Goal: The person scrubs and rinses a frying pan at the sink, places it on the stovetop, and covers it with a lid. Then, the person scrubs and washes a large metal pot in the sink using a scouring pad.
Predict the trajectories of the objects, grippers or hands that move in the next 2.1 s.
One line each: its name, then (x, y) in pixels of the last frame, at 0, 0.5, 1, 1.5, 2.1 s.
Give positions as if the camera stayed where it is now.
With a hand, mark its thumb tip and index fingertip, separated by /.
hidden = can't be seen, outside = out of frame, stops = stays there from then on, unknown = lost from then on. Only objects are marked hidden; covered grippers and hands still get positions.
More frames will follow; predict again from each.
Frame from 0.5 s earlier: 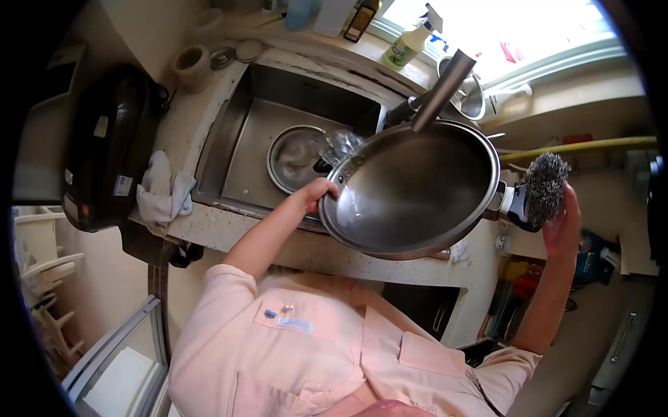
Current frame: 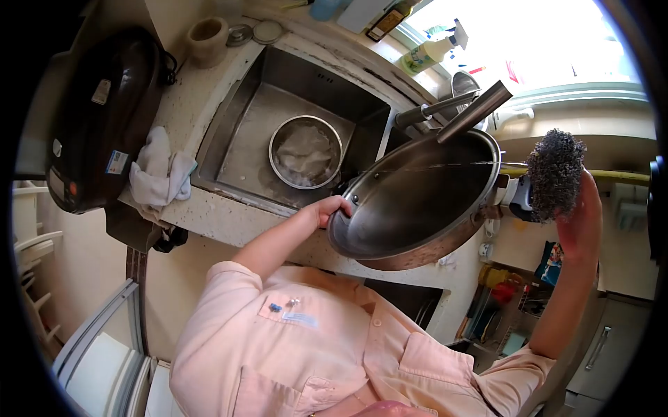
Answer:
large stainless steel frying pan: (415, 200) (426, 213) (427, 208) (419, 199) (438, 216)
steel wool scouring pad: (554, 173) (562, 188) (494, 248) (466, 245) (519, 266)
left hand: (350, 212)/(360, 218) (336, 204)/(341, 207) (355, 187)/(357, 185) (369, 183)/(372, 171) (362, 200)/(364, 193)
right hand: (587, 177)/(568, 158) (594, 192)/(579, 170) (508, 246)/(500, 235) (478, 243)/(470, 233) (536, 266)/(526, 244)

